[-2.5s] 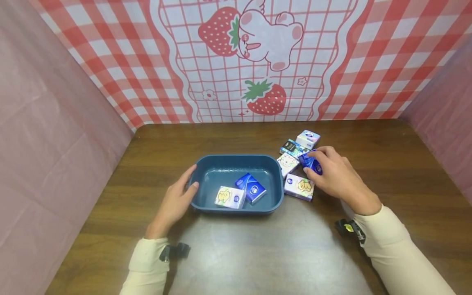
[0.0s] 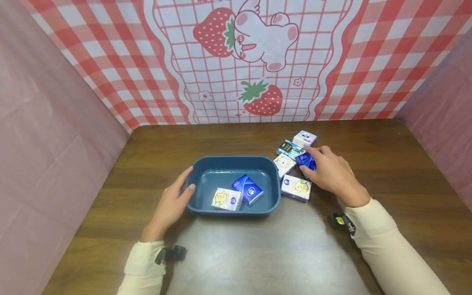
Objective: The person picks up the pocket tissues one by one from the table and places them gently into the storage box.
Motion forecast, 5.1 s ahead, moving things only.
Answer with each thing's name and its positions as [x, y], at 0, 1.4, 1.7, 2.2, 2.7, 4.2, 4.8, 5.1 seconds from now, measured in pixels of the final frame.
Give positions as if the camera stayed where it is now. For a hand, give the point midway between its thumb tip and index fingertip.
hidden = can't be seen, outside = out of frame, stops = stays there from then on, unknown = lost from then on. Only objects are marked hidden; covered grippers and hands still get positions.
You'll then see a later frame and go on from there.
dark blue pocket tissue pack: [306, 161] [306, 162] [307, 161] [306, 160] [305, 160] [299, 162] [295, 163] [293, 163]
right hand: [307, 158] [306, 160] [307, 158] [307, 157] [306, 156] [300, 159] [295, 160] [294, 160]

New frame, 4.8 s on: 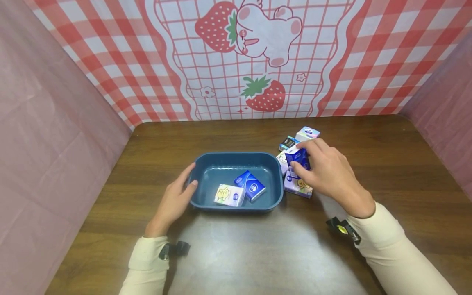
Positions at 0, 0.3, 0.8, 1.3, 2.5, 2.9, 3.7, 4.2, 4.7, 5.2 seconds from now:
dark blue pocket tissue pack: [298, 160] [296, 160] [291, 160] [285, 161] [264, 168] [260, 169] [249, 172] [246, 172] [243, 172] [222, 176]
right hand: [298, 157] [297, 156] [293, 157] [287, 157] [267, 168] [264, 169] [253, 174] stops

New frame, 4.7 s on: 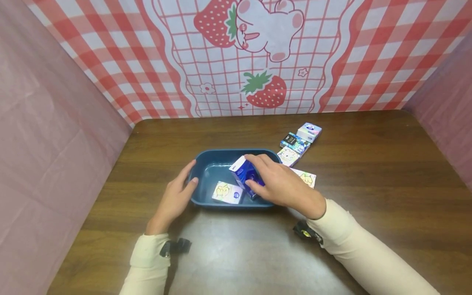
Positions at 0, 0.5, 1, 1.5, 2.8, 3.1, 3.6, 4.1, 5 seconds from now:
dark blue pocket tissue pack: [243, 170] [221, 175] stops
white and lilac tissue pack with yellow cartoon: [306, 178] [306, 178] [306, 178] [306, 178] [306, 178] [306, 178] [306, 178] [306, 178] [294, 180]
right hand: [250, 170] [251, 173] [259, 175] [264, 173] [287, 171] [290, 170] [292, 172] [292, 173] [292, 177]

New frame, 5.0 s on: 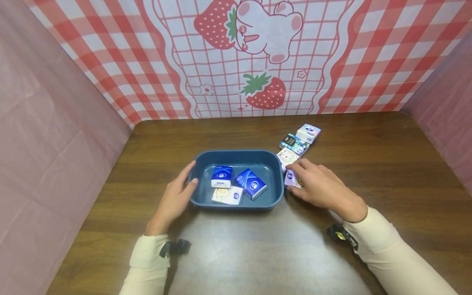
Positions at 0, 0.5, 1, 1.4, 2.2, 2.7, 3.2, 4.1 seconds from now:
right hand: [291, 178] [291, 178] [291, 179] [290, 179] [291, 179] [293, 175] [295, 171] [294, 165]

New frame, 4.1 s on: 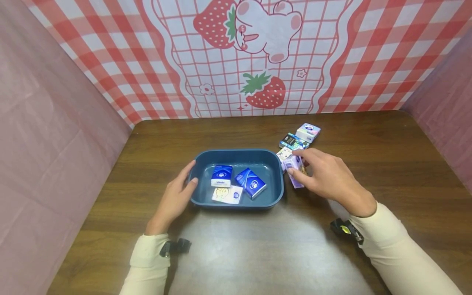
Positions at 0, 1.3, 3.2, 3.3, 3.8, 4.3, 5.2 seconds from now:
white and lilac tissue pack with yellow cartoon: [295, 171] [287, 167] [265, 166] [264, 166] [264, 167] [262, 167] [263, 172]
right hand: [294, 164] [288, 159] [265, 159] [264, 159] [264, 162] [262, 164] [269, 159]

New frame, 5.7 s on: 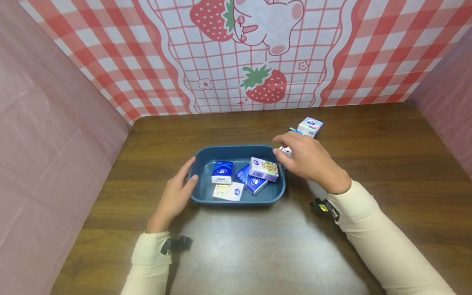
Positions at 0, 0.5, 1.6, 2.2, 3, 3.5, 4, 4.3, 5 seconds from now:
white and lilac tissue pack with doodle print: [285, 152] [285, 152] [287, 154] [287, 158] [287, 159] [287, 160] [288, 161] [288, 161] [287, 157]
right hand: [278, 147] [286, 146] [286, 152] [286, 158] [284, 160] [285, 161] [286, 162] [286, 161] [286, 157]

